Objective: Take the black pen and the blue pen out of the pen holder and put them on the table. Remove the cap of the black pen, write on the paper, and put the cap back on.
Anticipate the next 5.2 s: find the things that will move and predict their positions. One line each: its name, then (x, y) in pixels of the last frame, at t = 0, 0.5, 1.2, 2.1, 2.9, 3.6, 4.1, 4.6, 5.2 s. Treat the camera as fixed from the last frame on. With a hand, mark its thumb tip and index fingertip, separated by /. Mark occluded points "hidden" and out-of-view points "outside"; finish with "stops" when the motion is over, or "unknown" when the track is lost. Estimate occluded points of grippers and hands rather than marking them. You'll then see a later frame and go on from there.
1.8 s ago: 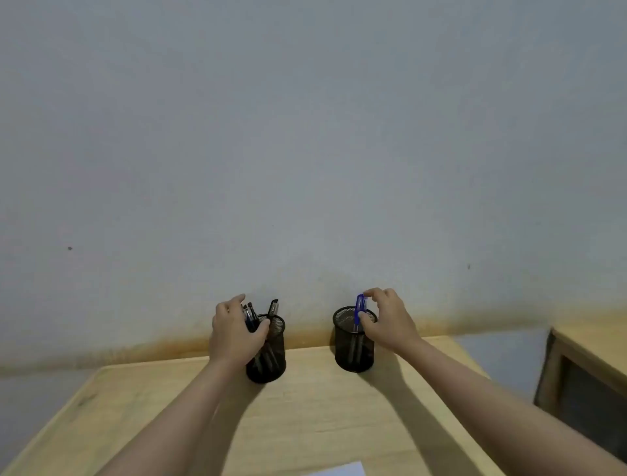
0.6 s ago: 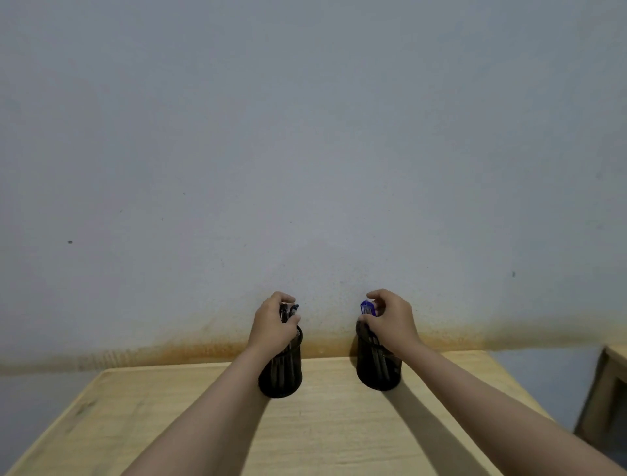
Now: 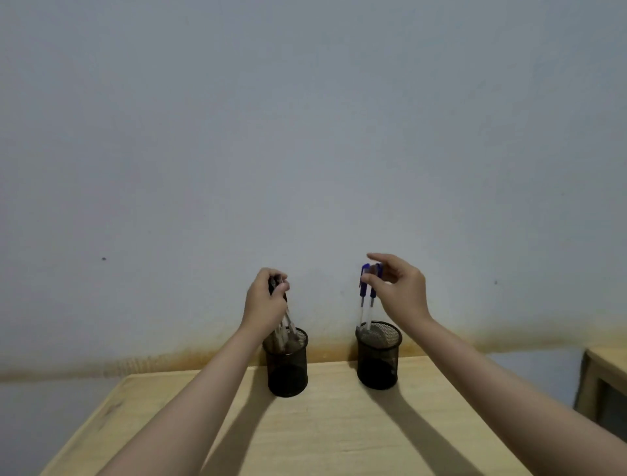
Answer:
black gel pen: (278, 310) (278, 410) (297, 435) (280, 439) (351, 415) (345, 462) (345, 463) (323, 472) (322, 469)
black gel pen: (281, 310) (281, 408) (296, 424) (291, 434) stops
black gel pen: (283, 309) (281, 399) (300, 419) (295, 423) stops
black gel pen: (286, 308) (284, 395) (303, 411) (301, 406) stops
pair of blue pens: (368, 298) (358, 411) (351, 439) outside stops
clear and black pen cap: hidden hidden hidden hidden (268, 421) (240, 475) stops
left hand: (283, 283)/(286, 279) (255, 363)/(252, 356) (275, 405)/(264, 396) (248, 464)/(231, 424) (260, 435)/(263, 436) outside/(242, 455) outside outside outside
right hand: (365, 277)/(366, 258) (368, 364)/(373, 348) (369, 399)/(378, 393) (296, 433)/(295, 437) (315, 418)/(315, 421) (310, 463)/(317, 473) (312, 472)/(316, 475) outside outside

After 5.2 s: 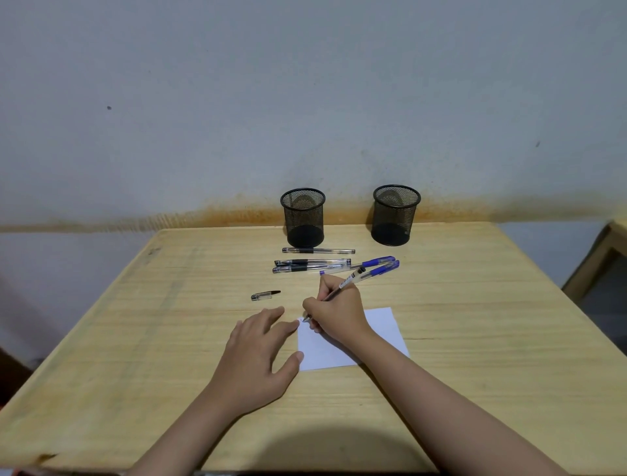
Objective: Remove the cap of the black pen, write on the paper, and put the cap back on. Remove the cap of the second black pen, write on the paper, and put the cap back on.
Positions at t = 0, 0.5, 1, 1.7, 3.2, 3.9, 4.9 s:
black gel pen: (335, 292) (335, 293) (339, 291) (339, 286) (370, 331) (273, 340) (273, 337)
left hand: (297, 353)/(298, 322) (297, 353)/(298, 322) (298, 352)/(299, 322) (265, 295)/(267, 291) (319, 309)/(320, 291) (259, 349)/(247, 299) (260, 347)/(247, 298)
right hand: (310, 302)/(320, 304) (312, 302)/(321, 303) (315, 301)/(324, 303) (306, 277)/(312, 288) (356, 316)/(353, 310) (270, 320)/(271, 300) (301, 263)/(302, 257)

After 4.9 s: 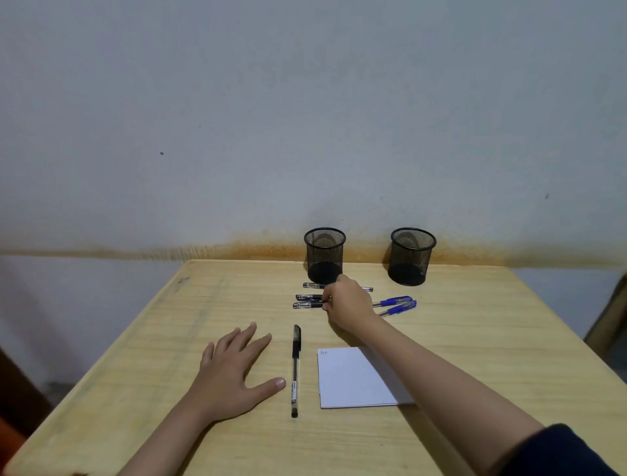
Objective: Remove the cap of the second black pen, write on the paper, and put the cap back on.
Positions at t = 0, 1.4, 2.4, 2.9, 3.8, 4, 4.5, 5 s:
black gel pen: (326, 304) (374, 294) (440, 289) (400, 317) (359, 328) stops
clear and black pen cap: hidden hidden (233, 323) (249, 342) stops
left hand: (283, 380)/(270, 330) (331, 311)/(332, 302) (227, 328)/(230, 331) (249, 346)/(246, 340) (340, 411)/(339, 374) stops
right hand: (321, 299)/(323, 292) (348, 298)/(345, 301) (404, 279)/(404, 280) (365, 311)/(366, 316) (335, 329)/(346, 334) (340, 332)/(349, 336) stops

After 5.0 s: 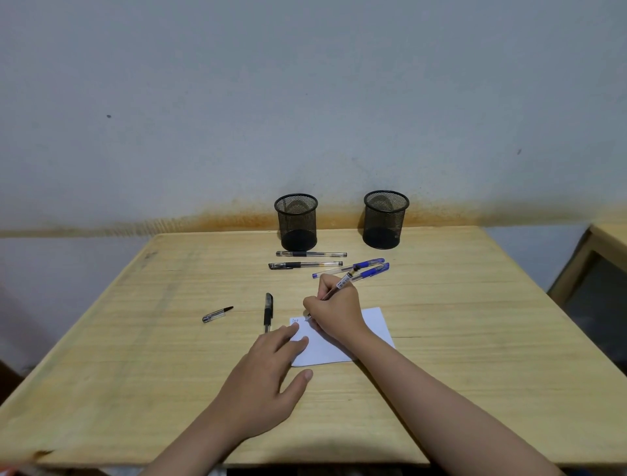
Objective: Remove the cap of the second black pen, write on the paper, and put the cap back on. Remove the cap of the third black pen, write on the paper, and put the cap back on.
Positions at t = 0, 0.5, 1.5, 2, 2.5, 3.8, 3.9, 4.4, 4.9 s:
black gel pen: (332, 292) (334, 291) (330, 281) (347, 282) (364, 305) hidden hidden hidden hidden
clear and black pen cap: (218, 314) (218, 314) (238, 298) hidden hidden hidden hidden hidden hidden
left hand: (309, 372)/(310, 338) (309, 372)/(310, 337) (233, 307)/(239, 299) (288, 292)/(298, 281) (308, 279)/(318, 269) (621, 411)/(626, 380) (618, 409)/(619, 370) (439, 319)/(440, 284) (248, 316)/(241, 297)
right hand: (313, 301)/(322, 302) (315, 301)/(323, 301) (308, 274)/(304, 280) (321, 280)/(326, 283) (340, 302)/(341, 287) outside outside (475, 327)/(472, 326) (301, 275)/(299, 274)

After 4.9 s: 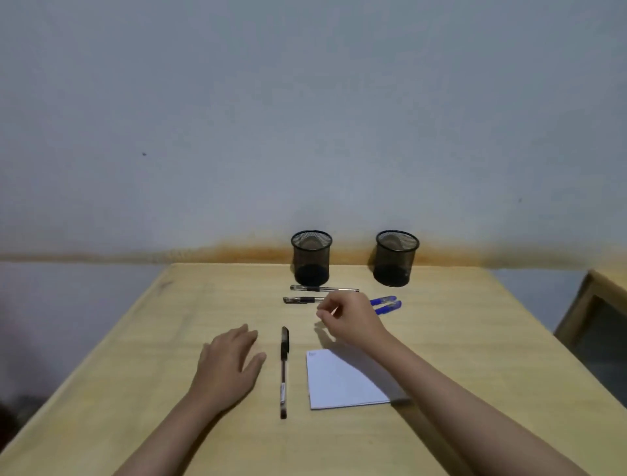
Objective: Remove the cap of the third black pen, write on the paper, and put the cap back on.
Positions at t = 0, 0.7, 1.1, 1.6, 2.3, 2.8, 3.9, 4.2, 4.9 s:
black gel pen: (315, 299) (306, 300) (311, 317) (343, 302) (333, 318) (366, 319) (347, 326) (349, 332) (348, 334)
left hand: (266, 350)/(258, 330) (263, 348)/(253, 319) (277, 331)/(283, 315) (301, 316)/(308, 308) (284, 314)/(294, 311) (240, 341)/(246, 336) (326, 400)/(322, 374) stops
right hand: (318, 310)/(316, 309) (299, 294)/(295, 292) (298, 316)/(293, 311) (322, 310)/(323, 304) (316, 315)/(316, 314) (344, 315)/(344, 322) (323, 329)/(327, 332) (326, 333)/(337, 339) (328, 337)/(336, 340)

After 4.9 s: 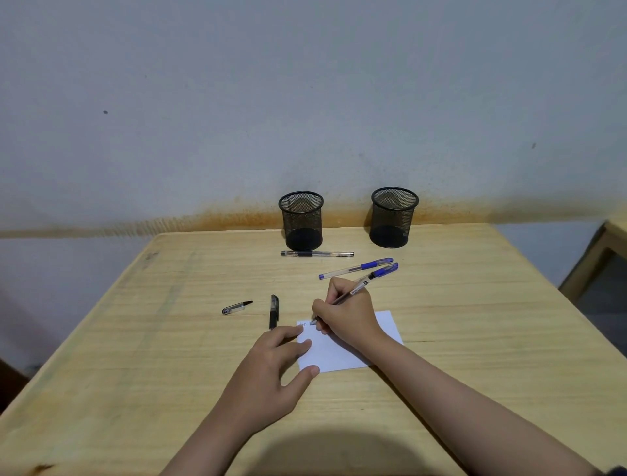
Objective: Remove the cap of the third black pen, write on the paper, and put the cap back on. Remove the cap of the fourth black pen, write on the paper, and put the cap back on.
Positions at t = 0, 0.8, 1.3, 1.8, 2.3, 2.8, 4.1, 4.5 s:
black gel pen: (343, 298) (347, 296) (361, 288) (363, 282) (355, 279) (323, 289) (238, 342) (238, 342)
clear and black pen cap: (237, 307) (237, 307) (237, 307) (250, 298) hidden hidden hidden hidden
left hand: (318, 368)/(315, 344) (318, 369)/(315, 344) (282, 328)/(283, 310) (248, 302)/(254, 298) (293, 287)/(302, 278) (281, 292)/(288, 284) (212, 345)/(216, 318) (212, 345)/(215, 317)
right hand: (320, 304)/(327, 307) (324, 300)/(335, 305) (328, 271)/(341, 293) (338, 283)/(333, 281) (328, 280)/(333, 279) (292, 299)/(297, 289) (267, 269)/(272, 266) (318, 250)/(313, 250)

